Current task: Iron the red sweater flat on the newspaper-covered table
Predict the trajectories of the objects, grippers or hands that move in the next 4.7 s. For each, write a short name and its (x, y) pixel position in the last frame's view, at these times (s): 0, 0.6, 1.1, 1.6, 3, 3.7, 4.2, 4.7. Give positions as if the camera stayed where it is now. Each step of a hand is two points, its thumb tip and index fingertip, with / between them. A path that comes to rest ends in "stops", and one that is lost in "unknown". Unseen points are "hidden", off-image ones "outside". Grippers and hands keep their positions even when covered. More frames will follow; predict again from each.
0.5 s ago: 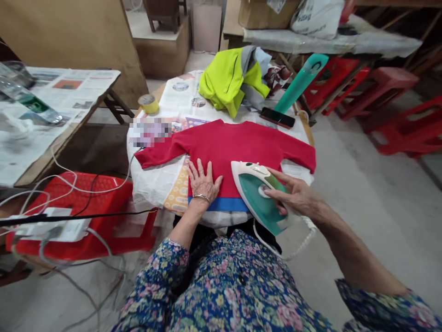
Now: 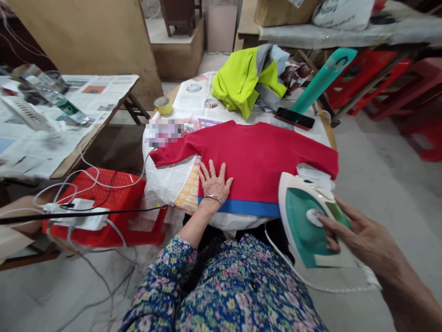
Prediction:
white and teal iron: (314, 221) (292, 210) (269, 169) (308, 153) (351, 181) (320, 201) (306, 186) (286, 155)
left hand: (227, 178)/(223, 163) (242, 185)/(245, 172) (240, 181)/(233, 164) (241, 180)/(235, 165) (244, 185)/(243, 172) (244, 181)/(242, 168) (255, 192)/(242, 169) (243, 202)/(239, 183)
right hand: (306, 212)/(314, 190) (287, 208)/(284, 184) (262, 165)/(258, 142) (305, 130)/(312, 125) (346, 165)/(347, 149) (322, 192)/(320, 169) (307, 181)/(306, 156) (279, 142)/(280, 128)

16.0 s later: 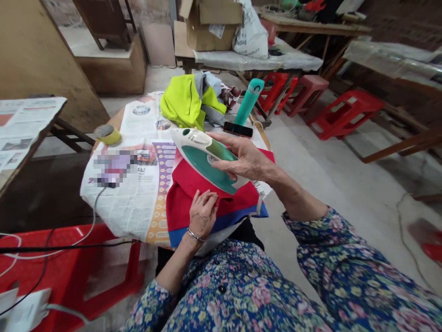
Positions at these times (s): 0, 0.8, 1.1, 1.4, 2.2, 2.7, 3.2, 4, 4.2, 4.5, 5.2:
white and teal iron: (209, 160) (197, 167) (194, 151) (202, 180) (203, 204) (220, 230) (226, 187) (226, 162) (233, 178) (245, 209) (255, 168)
red sweater with blue hem: (211, 192) (209, 182) stops
left hand: (212, 202)/(218, 197) (215, 224)/(223, 217) (215, 225)/(222, 218) (213, 223)/(216, 218) (168, 228)/(168, 225) (145, 209)/(150, 210) (201, 186)/(193, 174) (204, 187)/(192, 173) (202, 185)/(191, 173) (202, 185)/(191, 172) (197, 175)/(190, 172)
right hand: (208, 168)/(196, 137) (189, 166)/(182, 154) (186, 145)/(181, 140) (198, 182)/(186, 163) (194, 208)/(180, 185) (217, 237)/(198, 208) (219, 183)/(211, 167) (214, 151)/(215, 145) unknown

